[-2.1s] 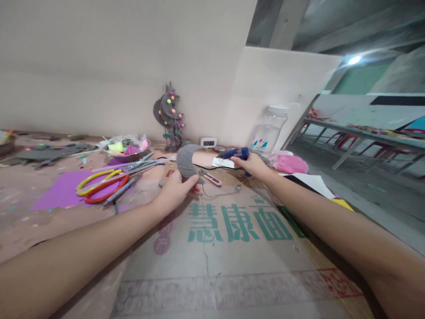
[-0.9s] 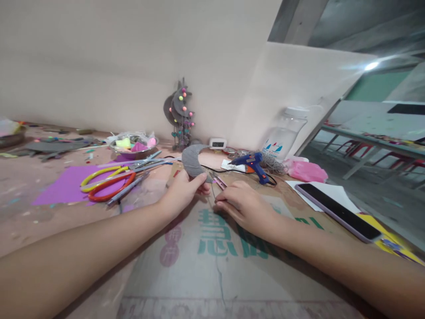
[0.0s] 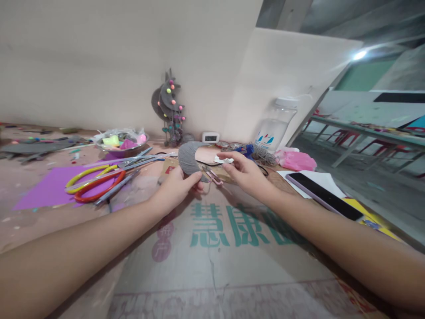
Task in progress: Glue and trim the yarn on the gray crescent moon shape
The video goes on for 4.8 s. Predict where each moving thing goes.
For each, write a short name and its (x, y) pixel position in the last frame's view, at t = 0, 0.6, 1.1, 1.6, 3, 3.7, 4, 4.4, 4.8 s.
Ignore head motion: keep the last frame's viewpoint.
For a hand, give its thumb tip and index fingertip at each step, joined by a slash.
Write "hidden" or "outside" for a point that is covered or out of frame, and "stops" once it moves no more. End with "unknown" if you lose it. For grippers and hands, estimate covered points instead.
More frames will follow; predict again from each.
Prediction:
gray yarn-wrapped crescent moon: (187, 158) (186, 157) (187, 158) (191, 159) (204, 159) (220, 162) (216, 164) (201, 162) (199, 163)
left hand: (206, 173)/(202, 176) (206, 173)/(202, 177) (206, 174)/(203, 180) (208, 178)/(205, 183) (207, 172)/(206, 181) (211, 187)/(210, 177) (212, 191)/(217, 189) (212, 188)/(211, 175) (214, 188)/(208, 172)
right hand: (224, 164)/(217, 157) (212, 194)/(211, 178) (214, 188)/(210, 191) (216, 177)/(215, 180) (219, 170)/(216, 178) (213, 180)/(215, 179) (215, 178)/(218, 185) (218, 181)/(213, 179) (217, 182)/(214, 181)

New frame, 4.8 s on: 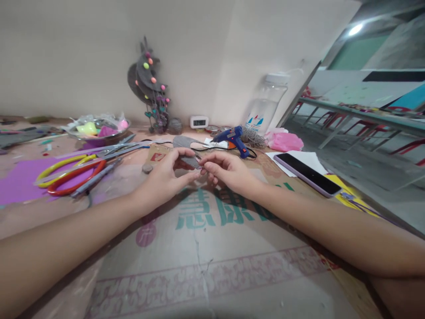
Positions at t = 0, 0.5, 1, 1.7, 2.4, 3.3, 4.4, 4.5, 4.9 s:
gray yarn-wrapped crescent moon: (183, 145) (184, 144) (185, 143) (193, 145) (208, 136) (169, 135) (172, 101) (177, 107) (177, 134)
left hand: (200, 171)/(194, 155) (199, 170)/(193, 159) (199, 169)/(194, 161) (193, 163)/(204, 169) (187, 155)/(196, 166) (178, 145)/(177, 159) (182, 106)/(170, 127) (189, 117)/(178, 137) (187, 145)/(181, 161)
right hand: (203, 165)/(201, 164) (202, 168)/(204, 171) (202, 167)/(205, 171) (200, 158)/(204, 172) (208, 146)/(213, 152) (210, 155)/(211, 167) (182, 218)/(162, 193) (180, 212)/(167, 187) (185, 196)/(176, 186)

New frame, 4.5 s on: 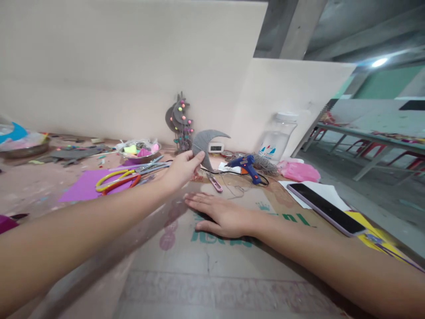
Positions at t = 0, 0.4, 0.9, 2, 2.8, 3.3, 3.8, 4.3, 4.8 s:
gray yarn-wrapped crescent moon: (201, 143) (199, 161) (199, 165) (202, 166) (202, 167) (203, 167) (203, 170) (212, 178) (213, 177)
left hand: (209, 150)/(200, 164) (205, 170)/(200, 182) (207, 173)/(203, 182) (209, 175)/(206, 185) (209, 174)/(205, 184) (210, 176)/(206, 186) (208, 174)/(206, 185) (214, 187)/(216, 174) (218, 203)/(221, 185)
right hand: (196, 226)/(186, 202) (200, 212)/(193, 203) (220, 188)/(221, 186) (218, 188)/(219, 194) (216, 191)/(217, 194) (219, 186)/(220, 193) (216, 191)/(215, 188) (215, 191)/(218, 198) (217, 186)/(218, 193)

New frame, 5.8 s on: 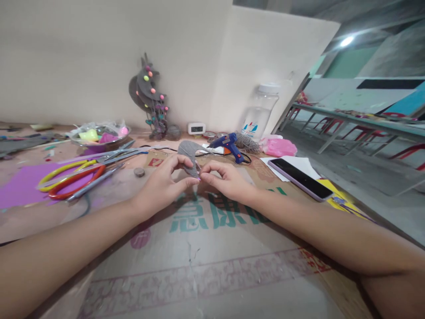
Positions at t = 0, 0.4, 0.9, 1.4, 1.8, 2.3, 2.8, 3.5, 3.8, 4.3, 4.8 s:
gray yarn-wrapped crescent moon: (187, 151) (188, 152) (187, 155) (187, 155) (199, 147) (199, 150) (171, 171) (157, 157) stops
blue hot glue gun: (227, 143) (227, 143) (227, 143) (227, 143) (227, 143) (227, 143) (227, 143) (225, 141) (226, 141) (233, 134) (237, 158)
left hand: (196, 177)/(191, 168) (199, 183)/(192, 167) (182, 160)/(194, 170) (191, 171)/(205, 167) (173, 152)/(187, 157) (194, 169)/(192, 174) (196, 173)/(197, 167) (182, 156)/(182, 168) (186, 157)/(183, 171) (185, 159)/(184, 174) (185, 161)/(183, 176)
right hand: (200, 176)/(202, 181) (201, 174)/(202, 180) (202, 168)/(198, 180) (195, 178)/(197, 177) (201, 165)/(210, 168) (195, 174)/(204, 174) (195, 176)/(201, 182) (227, 144)/(230, 152) (229, 150)/(236, 143) (232, 143)/(236, 145) (225, 168)/(225, 168)

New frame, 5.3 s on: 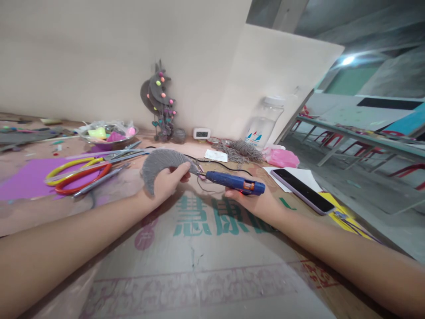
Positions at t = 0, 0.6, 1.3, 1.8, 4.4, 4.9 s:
blue hot glue gun: (234, 183) (233, 183) (233, 183) (232, 184) (241, 156) (241, 156)

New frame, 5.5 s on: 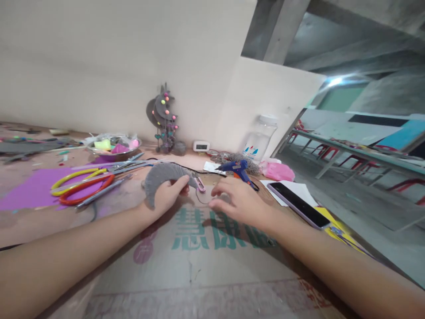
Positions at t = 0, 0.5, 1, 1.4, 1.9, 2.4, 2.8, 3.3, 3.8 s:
gray yarn-wrapped crescent moon: (163, 173) (169, 175) (167, 174) (168, 174) (169, 177) (170, 176) (179, 178) (186, 171) (188, 170)
left hand: (190, 174)/(186, 192) (194, 183)/(185, 198) (193, 182)/(187, 198) (193, 182)/(187, 198) (197, 186)/(190, 200) (197, 185)/(190, 201) (202, 192)/(190, 205) (202, 187)/(193, 201) (203, 191)/(192, 204)
right hand: (207, 203)/(214, 196) (204, 198)/(202, 201) (215, 183)/(210, 177) (204, 199)/(202, 195) (205, 195)/(205, 198) (212, 187)/(204, 188) (203, 196)/(207, 205) stops

